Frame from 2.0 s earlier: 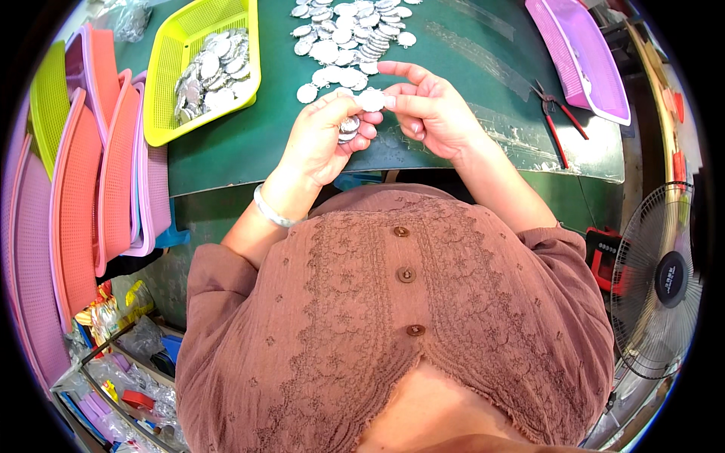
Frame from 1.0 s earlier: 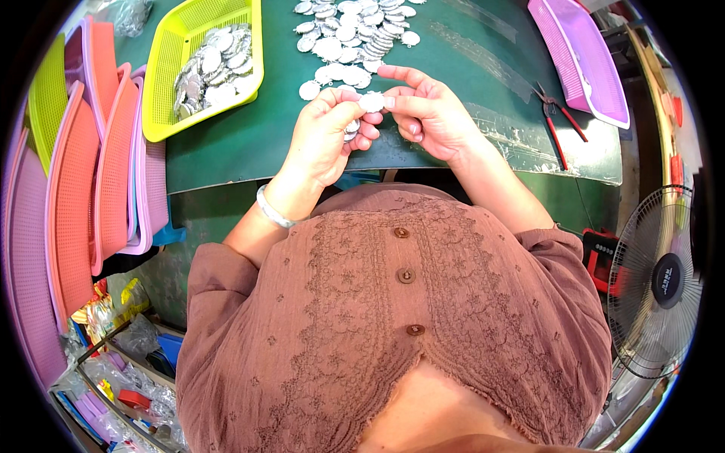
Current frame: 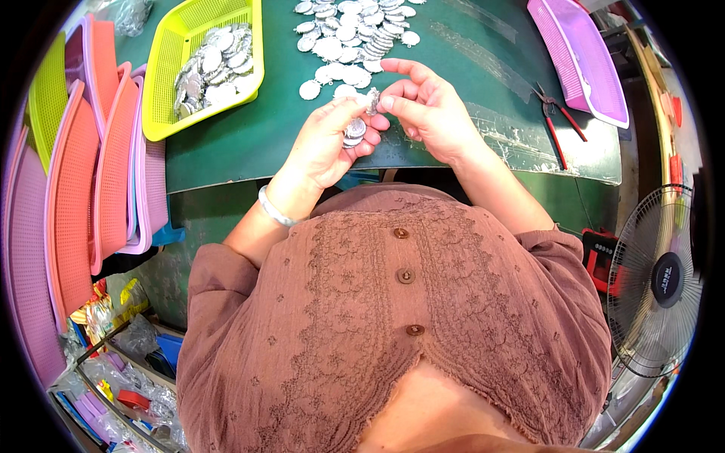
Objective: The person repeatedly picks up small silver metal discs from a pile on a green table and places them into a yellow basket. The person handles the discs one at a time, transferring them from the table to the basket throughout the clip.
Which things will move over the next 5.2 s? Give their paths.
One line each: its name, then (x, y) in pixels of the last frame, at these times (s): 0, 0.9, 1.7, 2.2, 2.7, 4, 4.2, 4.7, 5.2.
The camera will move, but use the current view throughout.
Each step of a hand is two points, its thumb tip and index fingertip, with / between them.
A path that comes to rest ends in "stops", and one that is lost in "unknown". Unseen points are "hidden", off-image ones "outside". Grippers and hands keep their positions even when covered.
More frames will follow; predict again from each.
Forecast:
stack of silver discs: (353, 133) (343, 113) (352, 119) (355, 139) (353, 141) (314, 140) (320, 140) (338, 134) (343, 132)
silver metal disc: (373, 101) (376, 101) (384, 105) (380, 109) (378, 111) (318, 136) hidden hidden hidden
left hand: (359, 98)/(370, 107) (370, 102)/(365, 96) (388, 112)/(373, 99) (369, 112)/(364, 105) (367, 115)/(362, 107) (311, 113)/(323, 109) (327, 111)/(334, 107) (347, 104)/(353, 109) (355, 103)/(356, 102)
right hand: (386, 100)/(383, 69) (394, 97)/(386, 72) (401, 98)/(386, 81) (396, 98)/(386, 85) (392, 100)/(387, 86) (362, 113)/(354, 74) (359, 108)/(359, 66) (366, 111)/(369, 68) (376, 99)/(379, 65)

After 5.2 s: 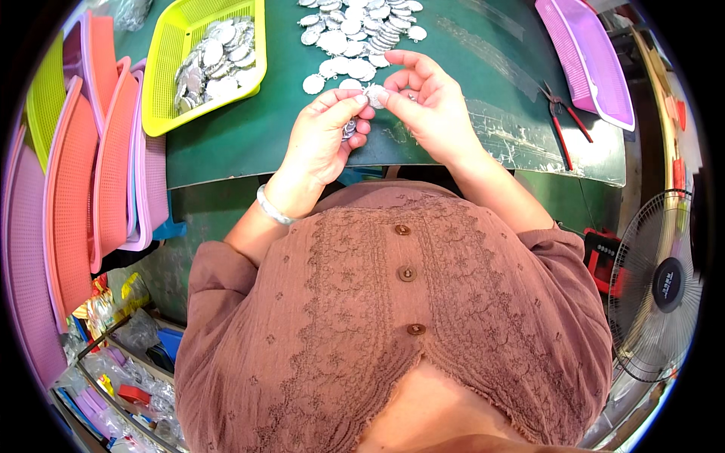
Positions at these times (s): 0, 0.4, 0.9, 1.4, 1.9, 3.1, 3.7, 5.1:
stack of silver discs: (348, 128) (347, 129) (348, 129) (350, 128) (352, 130) (322, 133) (351, 134) (362, 136)
silver metal disc: (350, 87) (350, 87) (350, 87) (350, 87) (350, 87) (362, 98) (374, 96) (382, 95)
left hand: (360, 98)/(361, 97) (359, 98)/(362, 104) (360, 97)/(364, 103) (362, 98)/(363, 100) (352, 96)/(368, 99) (331, 104)/(336, 99) (355, 93)/(384, 109) (377, 101)/(370, 109)
right hand: (382, 94)/(385, 60) (388, 90)/(382, 70) (392, 93)/(383, 78) (390, 94)/(387, 71) (377, 112)/(378, 67) (369, 87)/(353, 54) (381, 82)/(379, 54) (399, 88)/(387, 66)

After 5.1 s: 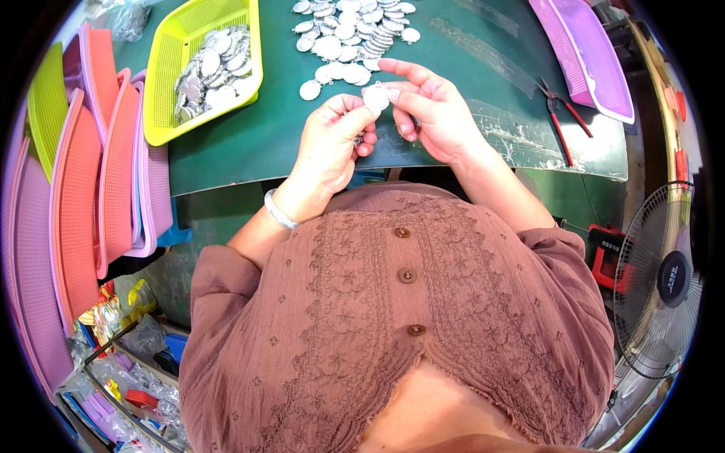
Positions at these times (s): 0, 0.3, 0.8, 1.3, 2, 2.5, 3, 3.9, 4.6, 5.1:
stack of silver discs: (358, 139) (361, 143) (291, 111) hidden hidden hidden hidden hidden hidden hidden
silver metal disc: (376, 99) (381, 102) (610, 56) hidden hidden hidden hidden hidden hidden hidden
row of overlapping silver discs: (377, 43) (377, 43) (377, 43) (377, 43) (380, 75) (395, 76) (387, 72) stops
silver metal disc: hidden hidden hidden hidden hidden (413, 102) (410, 103) (402, 103) (389, 106) (387, 100)
left hand: (372, 105)/(365, 112) (377, 110)/(372, 116) (293, 81)/(304, 77) (207, 50)/(201, 38) (348, 105)/(347, 96) (363, 111)/(362, 102) (387, 112)/(386, 102) (383, 99)/(393, 107) (392, 107)/(397, 96) (378, 100)/(394, 91)
right hand: (393, 91)/(381, 69) (395, 87)/(381, 71) (612, 47)/(610, 40) (505, 25)/(509, 4) (399, 91)/(378, 51) (424, 96)/(418, 53) (420, 109)/(411, 69) (417, 91)/(408, 69) (420, 93)/(416, 59) (418, 97)/(412, 62)

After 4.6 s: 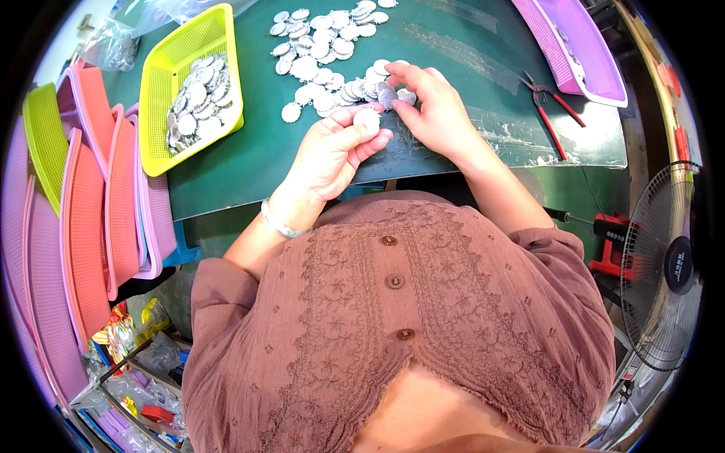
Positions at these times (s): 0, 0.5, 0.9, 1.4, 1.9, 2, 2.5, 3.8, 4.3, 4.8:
silver metal disc: (367, 121) (365, 116) (356, 106) (345, 99) (343, 98) (343, 98) (341, 111) (345, 130) stops
silver metal disc: (387, 99) (390, 98) (390, 99) (390, 100) (391, 101) (391, 101) (390, 101) (371, 106) (375, 113) (378, 114)
left hand: (369, 122)/(375, 110) (355, 117)/(371, 105) (350, 110)/(362, 94) (339, 103)/(349, 86) (338, 101)/(346, 85) (338, 100)/(346, 85) (336, 105)/(347, 96) (353, 106)/(356, 107) (357, 107)/(363, 112) (358, 107)/(363, 115)
right hand: (399, 104)/(390, 70) (398, 108)/(386, 74) (397, 109)/(386, 75) (398, 107)/(387, 72) (399, 105)/(389, 72) (401, 103)/(389, 72) (400, 96)/(391, 74) (380, 116)/(375, 81) (382, 122)/(373, 87) (390, 110)/(382, 88)

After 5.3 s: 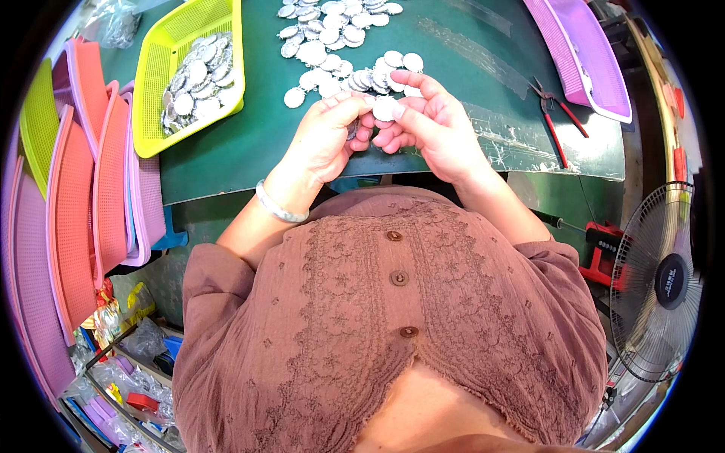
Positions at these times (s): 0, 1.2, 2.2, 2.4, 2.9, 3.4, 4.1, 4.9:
silver metal disc: (352, 129) (353, 130) hidden hidden hidden hidden hidden (365, 112)
silver metal disc: (384, 108) (386, 109) (452, 89) (455, 94) hidden hidden hidden (427, 108)
silver metal disc: hidden hidden (394, 81) (394, 81) (405, 93) (404, 95) (391, 102) (375, 85)
left hand: (368, 99)/(373, 105) (372, 98)/(384, 93) (390, 98)/(384, 81) (393, 93)/(387, 68) (396, 107)/(405, 79) (396, 106)/(404, 80) (396, 100)/(386, 97) (361, 75)/(385, 78)
right hand: (397, 106)/(391, 79) (397, 106)/(386, 83) (459, 68)/(439, 70) (454, 77)/(443, 74) (423, 92)/(416, 72) (416, 99)/(409, 78) (406, 108)/(401, 85) (399, 115)/(399, 79)

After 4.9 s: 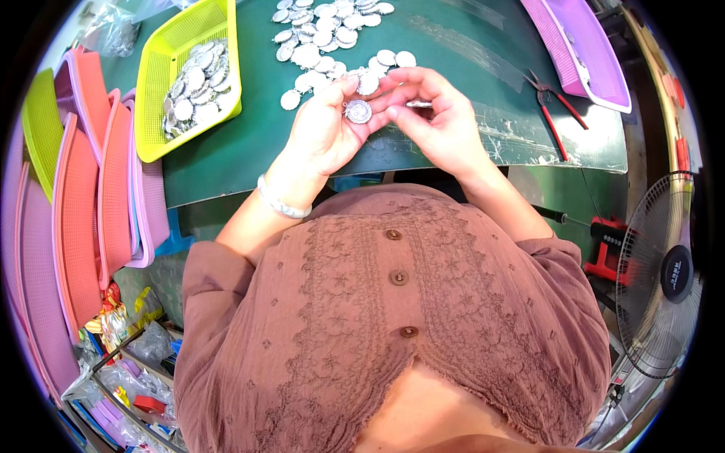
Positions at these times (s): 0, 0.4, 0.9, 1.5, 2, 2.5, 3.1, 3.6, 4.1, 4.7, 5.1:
silver metal disc: (358, 111) (371, 114) (389, 102) (390, 101) (378, 100) (371, 102) (364, 116) (368, 116) (362, 126) (362, 127) (360, 121)
silver metal disc: (419, 104) (402, 107) (420, 90) (424, 92) (432, 85) (443, 81) hidden hidden hidden (424, 112) (425, 104)
silver metal disc: (367, 84) (363, 89) hidden hidden (362, 114) (356, 113) hidden hidden hidden hidden hidden
silver metal disc: (407, 89) (407, 89) (407, 89) (407, 89) (407, 89) (407, 89) (405, 94) (405, 95) (399, 98) (386, 102) (387, 100)
left hand: (353, 76)/(376, 76) (348, 78)/(374, 75) (368, 91)/(376, 89) (373, 95)/(377, 93) (360, 89)/(381, 88) (355, 89)/(377, 90) (355, 92)/(380, 95) (353, 88)/(387, 99) (369, 99)/(384, 104) (367, 99)/(380, 105) (365, 93)/(375, 99)
right hand: (391, 112)/(390, 78) (376, 116)/(374, 79) (399, 95)/(397, 72) (402, 93)/(400, 73) (414, 85)/(407, 66) (426, 89)/(423, 60) (415, 99)/(401, 67) (414, 101)/(400, 70) (406, 106)/(402, 65) (399, 115)/(394, 76) (397, 106)/(395, 77)

